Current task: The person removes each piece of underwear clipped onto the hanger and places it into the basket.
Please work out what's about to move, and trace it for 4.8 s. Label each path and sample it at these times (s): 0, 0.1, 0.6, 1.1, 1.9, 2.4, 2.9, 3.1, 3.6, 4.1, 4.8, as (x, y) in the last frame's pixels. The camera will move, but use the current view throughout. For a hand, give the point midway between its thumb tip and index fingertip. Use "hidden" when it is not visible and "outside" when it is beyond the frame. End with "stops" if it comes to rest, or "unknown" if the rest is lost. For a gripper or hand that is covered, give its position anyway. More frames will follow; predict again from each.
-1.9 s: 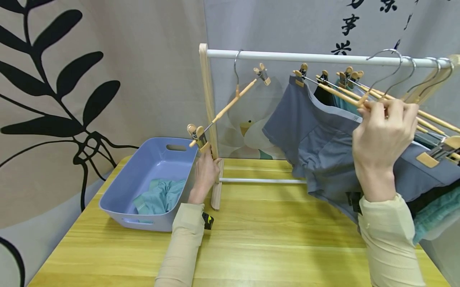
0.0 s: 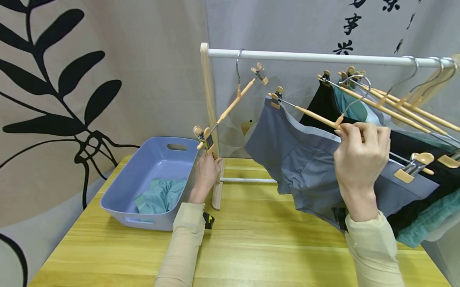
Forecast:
wooden clip hanger: (338, 125) (335, 127) (325, 137) (316, 146) (305, 157) (301, 160) (295, 164) (291, 166) (288, 168) (287, 170) (284, 171)
blue-gray underwear: (318, 166) (316, 167) (309, 175) (301, 184) (292, 192) (290, 195) (283, 199) (280, 201) (277, 204) (276, 206) (273, 206)
left hand: (213, 153) (213, 154) (214, 151) (213, 151) (213, 150) (208, 140) (227, 139) (229, 142) (227, 151) (226, 154) (222, 156)
right hand: (341, 123) (339, 126) (328, 135) (318, 145) (308, 156) (303, 159) (297, 163) (293, 166) (290, 168) (289, 168) (286, 170)

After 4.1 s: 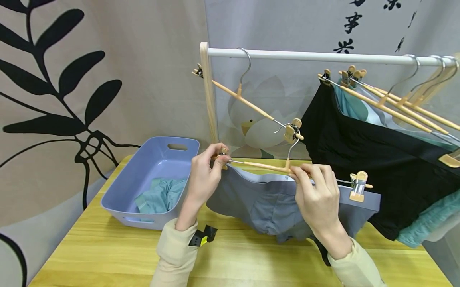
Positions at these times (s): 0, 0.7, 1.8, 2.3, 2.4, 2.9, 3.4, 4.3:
wooden clip hanger: (287, 170) (284, 171) (284, 172) (283, 172) (283, 172) (282, 173) (277, 176) (273, 178)
blue-gray underwear: (276, 206) (273, 206) (273, 207) (301, 232) stops
left hand: (226, 154) (222, 156) (220, 157) (219, 159) (220, 160) (219, 155) (237, 164) (251, 177)
right hand: (289, 168) (286, 169) (285, 170) (283, 171) (283, 171) (282, 173) (279, 175) (274, 178)

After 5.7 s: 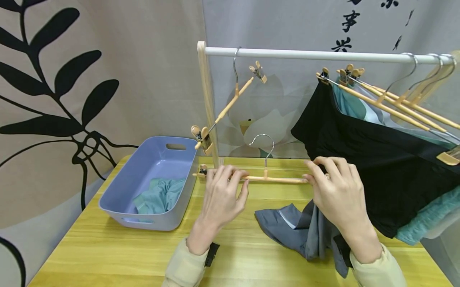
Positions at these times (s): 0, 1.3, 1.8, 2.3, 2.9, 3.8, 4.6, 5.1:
blue-gray underwear: (306, 231) (307, 229) (307, 230) (307, 230) (307, 230) (306, 231) (295, 244) (295, 244)
right hand: (302, 166) (316, 171) (316, 171) (317, 171) (318, 170) (318, 169) (316, 168) (318, 155)

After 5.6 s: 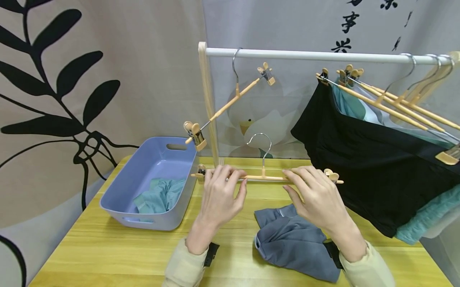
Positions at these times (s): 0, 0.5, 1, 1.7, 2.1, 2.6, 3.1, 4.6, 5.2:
wooden clip hanger: (263, 178) (265, 179) (268, 178) (270, 177) (271, 177) (275, 176) (279, 175) (283, 173) (284, 173)
blue-gray underwear: (295, 243) (295, 243) (295, 243) (301, 246) (302, 246) (283, 251) (248, 215) (165, 194) (155, 196)
left hand: (242, 178) (242, 179) (263, 193) (302, 247) (297, 239) (276, 233) (234, 201) (149, 171) (176, 169)
right hand: (280, 179) (281, 182) (286, 184) (287, 183) (290, 184) (294, 182) (297, 181) (302, 180) (303, 180)

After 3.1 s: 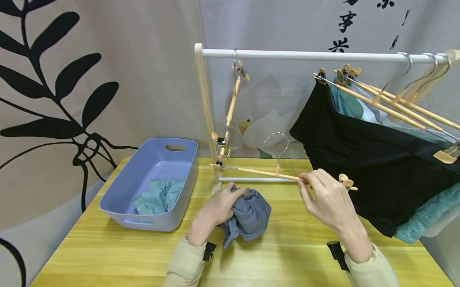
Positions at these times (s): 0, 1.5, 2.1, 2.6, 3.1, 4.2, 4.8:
wooden clip hanger: (277, 175) (281, 173) (283, 172) (283, 171) (284, 170) (292, 163) (306, 147)
blue-gray underwear: (247, 215) (163, 195) (153, 197) stops
left hand: (233, 201) (148, 172) (175, 170) (199, 158) (208, 148) stops
right hand: (295, 180) (300, 180) (302, 180) (302, 179) (304, 178) (312, 172) (327, 156)

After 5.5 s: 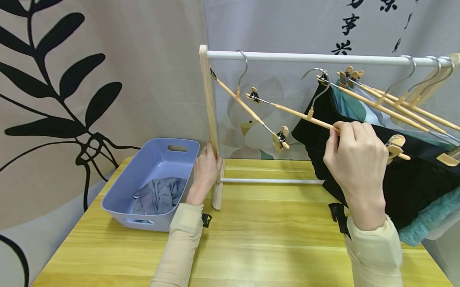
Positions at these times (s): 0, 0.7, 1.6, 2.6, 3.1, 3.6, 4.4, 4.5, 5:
wooden clip hanger: (309, 117) (300, 98) (275, 91) (266, 100) (270, 99) stops
right hand: (333, 127) (322, 105) (295, 98) (283, 104) (284, 109) (289, 129) (295, 155) (298, 155) (324, 147)

